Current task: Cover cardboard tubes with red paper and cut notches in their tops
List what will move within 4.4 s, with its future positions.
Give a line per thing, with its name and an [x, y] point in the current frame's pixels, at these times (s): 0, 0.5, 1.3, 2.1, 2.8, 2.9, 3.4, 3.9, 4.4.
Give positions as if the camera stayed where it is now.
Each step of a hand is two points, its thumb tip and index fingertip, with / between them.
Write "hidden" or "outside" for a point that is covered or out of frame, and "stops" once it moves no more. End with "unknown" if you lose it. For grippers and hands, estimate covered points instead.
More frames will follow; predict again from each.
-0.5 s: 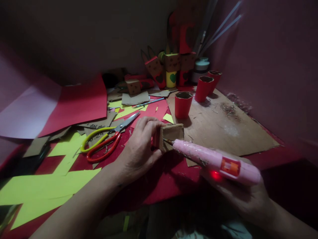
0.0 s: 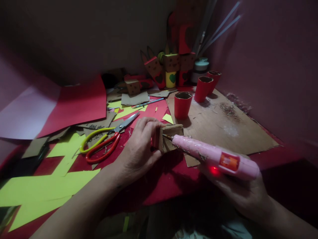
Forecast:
pink hot glue gun: [217, 157] [218, 159] [218, 161] [217, 156] [217, 154] [217, 154] [219, 150] [219, 150] [218, 153]
right hand: [202, 168]/[191, 156] [206, 171]/[202, 167] [206, 172]/[199, 168] [203, 168]/[199, 163] [203, 167]/[198, 161] [203, 167]/[198, 161] [207, 165]/[205, 162] [207, 163]/[204, 158] [206, 164]/[203, 161]

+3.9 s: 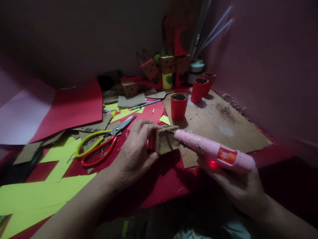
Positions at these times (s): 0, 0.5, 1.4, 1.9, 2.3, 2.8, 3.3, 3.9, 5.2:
pink hot glue gun: [215, 151] [212, 154] [213, 154] [213, 154] [215, 153] [219, 149] [228, 130] [222, 120] [230, 123]
small cardboard box with drawn face: [166, 139] [166, 140] [166, 140] [166, 140] [166, 140] [166, 140] [162, 135] [162, 132] [158, 130]
left hand: [159, 147]/[163, 132] [158, 147]/[163, 133] [157, 148]/[163, 133] [157, 148]/[164, 132] [158, 147]/[163, 132] [156, 147]/[162, 132] [162, 143]/[158, 126] [168, 144]/[160, 125] [166, 143]/[157, 123]
right hand: [203, 165]/[200, 159] [202, 165]/[198, 162] [203, 167]/[198, 164] [202, 167]/[200, 168] [206, 167]/[207, 170] [209, 162]/[207, 160] [227, 136]/[221, 126] [217, 131]/[212, 110] [200, 127]/[192, 130]

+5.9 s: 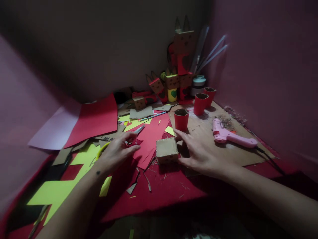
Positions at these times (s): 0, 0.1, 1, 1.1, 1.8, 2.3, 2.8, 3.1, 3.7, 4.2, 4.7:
small cardboard box with drawn face: [167, 151] [167, 151] [167, 151] [167, 151] [167, 151] [167, 151] [166, 157] [165, 153] [166, 162] stops
small red paper rectangle: [149, 137] [149, 137] [143, 138] [144, 137] [163, 141] [165, 144] [164, 142] [154, 135] [166, 147] stops
left hand: [141, 144]/[139, 139] [145, 150]/[142, 142] [144, 139]/[139, 134] [145, 137]/[140, 133] [154, 140]/[153, 135] [158, 142]/[154, 145] [158, 141]/[153, 141] [149, 134]/[144, 133] [158, 144]/[153, 145] [156, 145]/[152, 144] [158, 147]/[154, 146]
right hand: [178, 157]/[172, 131] [179, 157]/[172, 131] [184, 149]/[171, 136] [184, 143]/[175, 135] [176, 141]/[175, 126] [178, 144]/[175, 130] [170, 164]/[165, 133] [167, 164]/[163, 147] [168, 164]/[169, 129] stops

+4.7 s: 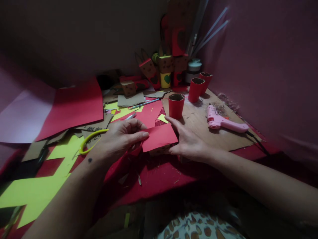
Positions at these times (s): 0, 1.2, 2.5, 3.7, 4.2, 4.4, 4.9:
small cardboard box with drawn face: [160, 151] [160, 150] [163, 150] [175, 168] stops
small red paper rectangle: [160, 137] [162, 136] [163, 136] [168, 147] [168, 145] [168, 145] [170, 144]
left hand: [151, 135]/[147, 134] [160, 136]/[164, 127] [151, 151]/[159, 143] [164, 165]/[170, 152] [168, 166]/[169, 147] [167, 166]/[169, 144] [170, 166]/[170, 142]
right hand: [163, 151]/[163, 117] [161, 153]/[162, 117] [160, 152]/[162, 118] [192, 172]/[179, 148] [181, 166]/[172, 146] [181, 166]/[173, 144] [174, 167]/[170, 143]

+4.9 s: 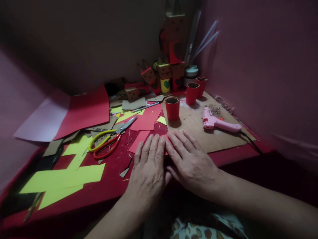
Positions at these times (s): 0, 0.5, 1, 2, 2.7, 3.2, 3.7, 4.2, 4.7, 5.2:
small cardboard box with drawn face: [166, 161] [166, 161] [166, 161] [166, 161] [166, 161] [166, 161] [164, 160] [150, 138] [141, 119] [146, 128]
small red paper rectangle: [165, 142] [161, 141] [161, 143] [162, 140] [162, 143] [163, 145] [164, 145] [141, 129] [132, 112] [135, 123]
left hand: [165, 162]/[164, 140] [164, 165]/[163, 142] [163, 167]/[159, 145] [164, 167]/[162, 138] [166, 167]/[162, 143] [168, 173]/[147, 143] [162, 160]/[148, 132] [146, 137]/[140, 122] [141, 121]/[140, 111] [94, 128]/[100, 133]
right hand: [168, 163]/[165, 141] [167, 166]/[162, 137] [167, 165]/[164, 141] [164, 156]/[158, 137] [169, 162]/[165, 134] [175, 165]/[174, 133] [208, 155]/[208, 145] [184, 118]/[191, 134] [147, 122]/[142, 112] [157, 128]/[146, 128]

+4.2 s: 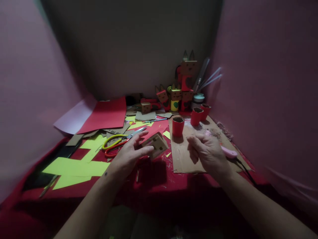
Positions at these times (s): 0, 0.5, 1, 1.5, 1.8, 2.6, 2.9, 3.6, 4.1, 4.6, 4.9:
small cardboard box with drawn face: [157, 146] [154, 131] [157, 139] [157, 139] [157, 139] [160, 139] [167, 137] [169, 142] [168, 145] stops
small red paper rectangle: [151, 138] [147, 124] [147, 132] [148, 130] [149, 128] [159, 127] [167, 126] [170, 131] [169, 134] stops
scissors with red and yellow handles: [121, 141] [121, 141] [121, 141] [121, 141] [124, 141] [116, 138] [124, 144] [146, 162] stops
left hand: [153, 145]/[150, 132] [152, 132]/[152, 124] [118, 130]/[120, 135] [119, 137]/[119, 137] [122, 138]/[116, 141] [121, 143]/[116, 144] unknown
right hand: [186, 135]/[189, 150] [157, 134]/[154, 125] [163, 139]/[155, 138] [167, 137]/[157, 138] [168, 139]/[157, 140] [163, 147]/[158, 132] [161, 140]/[168, 125] [162, 140]/[171, 124] [163, 146]/[170, 125] stops

